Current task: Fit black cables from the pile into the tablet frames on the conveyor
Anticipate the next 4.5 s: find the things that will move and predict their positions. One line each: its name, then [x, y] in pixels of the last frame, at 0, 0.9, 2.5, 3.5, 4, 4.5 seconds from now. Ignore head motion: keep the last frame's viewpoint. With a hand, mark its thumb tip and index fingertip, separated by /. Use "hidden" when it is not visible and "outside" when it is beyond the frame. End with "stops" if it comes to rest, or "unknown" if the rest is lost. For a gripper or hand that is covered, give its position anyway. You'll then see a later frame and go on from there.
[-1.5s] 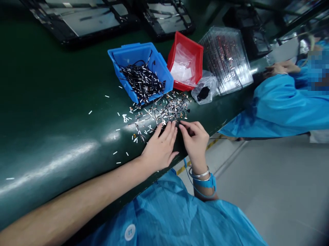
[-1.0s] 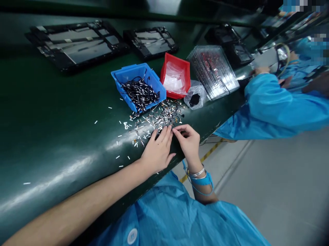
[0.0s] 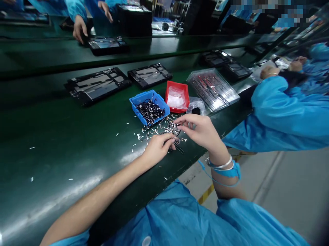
open black tablet frame: [99, 85] [99, 85] [66, 92] [97, 193] [110, 178] [110, 178]
thin black cable: [176, 133] [155, 118] [173, 105] [88, 196] [89, 189] [93, 188]
left hand: [175, 139]/[179, 139] [155, 120]/[153, 105] [27, 103]/[33, 101] outside/[94, 230] [95, 225]/[90, 201] [98, 220]/[94, 200]
right hand: [179, 125]/[174, 124] [162, 115]/[156, 116] [177, 104]/[176, 105] [87, 192]/[89, 182] [90, 185]/[89, 180] [93, 182]/[89, 180]

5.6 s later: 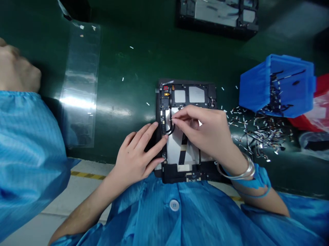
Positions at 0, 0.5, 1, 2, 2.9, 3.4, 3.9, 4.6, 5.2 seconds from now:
open black tablet frame: [187, 132] [187, 132] [193, 139] outside hidden hidden hidden hidden hidden
open black tablet frame: [218, 14] [218, 14] [218, 14] [218, 14] [200, 107] [195, 132] [192, 128] stops
thin black cable: hidden hidden hidden hidden hidden hidden [269, 155] [278, 160] [289, 162]
left hand: [162, 157]/[167, 137] [164, 158]/[167, 137] [159, 162]/[156, 137] outside unknown
right hand: [174, 117]/[172, 120] [185, 134]/[172, 127] [217, 135]/[222, 115] [249, 132]/[239, 123] [267, 152]/[249, 148] [282, 157]/[277, 156] [276, 162]/[274, 158] [289, 166]/[283, 165] [306, 175]/[299, 175]

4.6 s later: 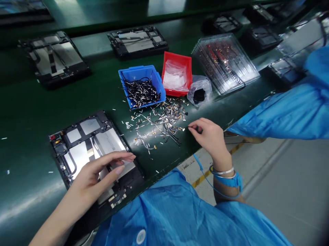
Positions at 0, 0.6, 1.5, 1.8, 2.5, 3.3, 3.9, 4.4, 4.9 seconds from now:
thin black cable: [184, 128] [183, 128] [155, 133] [143, 124] [132, 124] [131, 137] [138, 134] [136, 137] [131, 132]
left hand: [126, 166]/[131, 156] [149, 151]/[156, 145] [139, 145]/[135, 159] [136, 137]/[139, 145] [128, 128]/[132, 121] [133, 141]/[135, 115] [136, 136]/[131, 114] [138, 140]/[136, 116] [134, 134]/[134, 117]
right hand: [191, 127]/[188, 129] [193, 129]/[192, 132] [164, 139]/[158, 140] [142, 139]/[136, 139] [139, 114]/[131, 116] [131, 137]/[134, 137] [149, 130]/[143, 132] [135, 140]/[137, 144] [186, 117]/[182, 118]

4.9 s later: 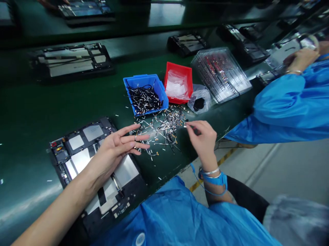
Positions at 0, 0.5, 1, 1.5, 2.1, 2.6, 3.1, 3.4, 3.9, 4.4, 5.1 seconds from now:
open black tablet frame: [72, 61] [72, 61] [72, 61] [72, 61] [72, 61] [72, 61] [72, 61] [72, 61] outside [40, 114] [108, 172]
thin black cable: [136, 139] [141, 139] [144, 137] [138, 136] [139, 138] [140, 143] [144, 142] [157, 128] [156, 124] [155, 127] [146, 139]
left hand: [140, 142]/[138, 124] [139, 149]/[147, 143] [142, 136]/[137, 145] [143, 141]/[141, 135] [145, 147]/[153, 135] [144, 147]/[153, 141] [146, 147]/[149, 129] [75, 110]/[78, 100] outside unknown
right hand: [188, 124]/[184, 125] [189, 122]/[188, 125] [195, 128]/[191, 128] [174, 133]/[174, 137] [141, 136]/[141, 139] [148, 142]/[134, 141] [143, 145]/[145, 148] [152, 130]/[157, 132] [153, 127]/[158, 127] [153, 131]/[155, 130] [145, 140]/[146, 136]

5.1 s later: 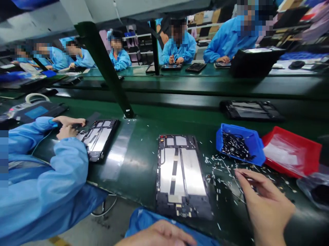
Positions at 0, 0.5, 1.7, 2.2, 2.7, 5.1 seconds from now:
thin black cable: [235, 172] [185, 176] [163, 160] [164, 158] [164, 158] hidden
left hand: [181, 236]/[195, 244] [188, 178]/[183, 182] [150, 174]/[157, 166] [148, 172]/[158, 166] [158, 179]/[163, 166] unknown
right hand: [234, 172]/[236, 170] [192, 179]/[183, 176] [162, 156]/[169, 160] [169, 152]/[170, 151] [172, 164]/[166, 158] [215, 171]/[205, 167]

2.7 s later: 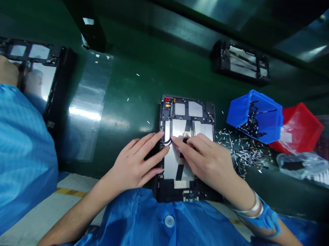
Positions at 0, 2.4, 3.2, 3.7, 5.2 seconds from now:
open black tablet frame: [242, 63] hidden hidden hidden [179, 153]
right hand: [184, 147]/[174, 137] [246, 162]/[229, 153] [285, 174]/[276, 172] [260, 163]/[254, 165] [305, 183]/[313, 189]

